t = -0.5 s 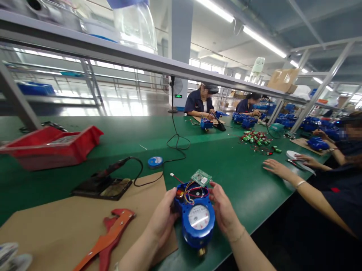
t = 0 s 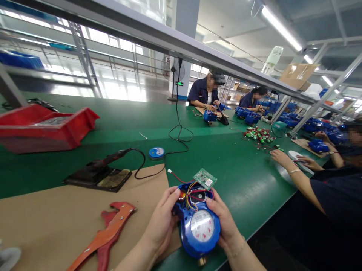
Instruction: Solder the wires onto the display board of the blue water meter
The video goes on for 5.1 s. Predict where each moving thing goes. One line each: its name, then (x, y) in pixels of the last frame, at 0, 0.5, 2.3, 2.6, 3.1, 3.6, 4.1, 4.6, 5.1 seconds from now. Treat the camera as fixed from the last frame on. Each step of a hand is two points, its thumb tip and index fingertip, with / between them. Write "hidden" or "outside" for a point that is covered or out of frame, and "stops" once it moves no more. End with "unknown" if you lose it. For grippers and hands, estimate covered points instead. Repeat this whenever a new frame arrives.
blue water meter: (199, 220) hidden (197, 253) (197, 253) (192, 234) (194, 233) (194, 233) (195, 232) (197, 224)
green display circuit board: (205, 178) (204, 176) (191, 236) (187, 206) (158, 196) (168, 181) (152, 214) hidden hidden
right hand: (206, 199)/(204, 185) (210, 177)/(209, 176) (197, 218)/(199, 223) unknown

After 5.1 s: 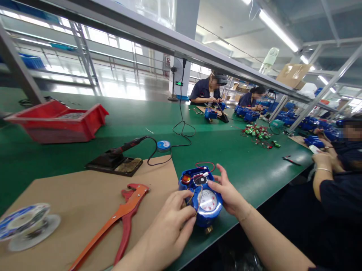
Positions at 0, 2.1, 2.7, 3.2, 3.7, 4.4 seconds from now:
blue water meter: (202, 196) outside (147, 183) (160, 176) (163, 184) (159, 182)
green display circuit board: hidden outside (115, 240) (160, 221) (163, 222) (189, 199)
brown cardboard sheet: (90, 215) (104, 249) (182, 211) (188, 210) stops
left hand: (192, 220)/(195, 229) (62, 257)/(52, 236) (151, 227)/(145, 208) (121, 219)/(132, 207) (153, 191)/(158, 179) (166, 154)/(164, 167)
right hand: (208, 184)/(216, 166) (23, 191)/(8, 169) (159, 175)/(144, 171) (173, 167)/(168, 166) (168, 223)/(169, 224) (188, 187)/(186, 191)

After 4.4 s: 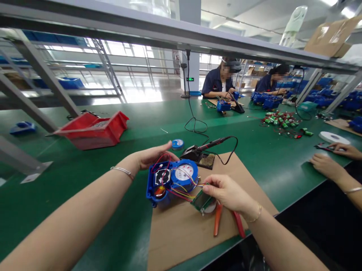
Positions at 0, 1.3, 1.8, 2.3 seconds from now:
blue water meter: (172, 181) (162, 185) stops
green display circuit board: (203, 199) (209, 183) stops
left hand: (176, 153)/(176, 165) (155, 191)/(147, 174) (190, 195)/(196, 188) (194, 204)/(198, 198)
right hand: (200, 186)/(200, 189) (217, 165)/(209, 164) (210, 205)/(214, 163) (212, 207)/(209, 163)

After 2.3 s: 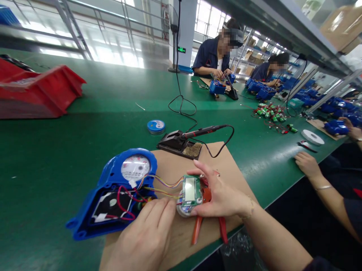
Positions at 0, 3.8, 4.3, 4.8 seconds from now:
black and red soldering iron: (199, 132) (241, 191) (239, 190) (243, 188)
right hand: (193, 218)/(195, 162) (254, 194)/(238, 191) (254, 196)/(238, 188) (235, 182)/(233, 171)

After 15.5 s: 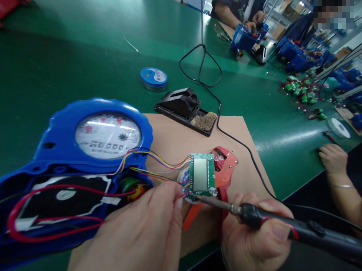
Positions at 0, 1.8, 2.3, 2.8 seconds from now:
black and red soldering iron: (288, 227) outside (244, 89) (214, 96)
right hand: (278, 224)/(266, 211) outside/(332, 149) (226, 80)/(220, 94) (189, 93)/(193, 104)

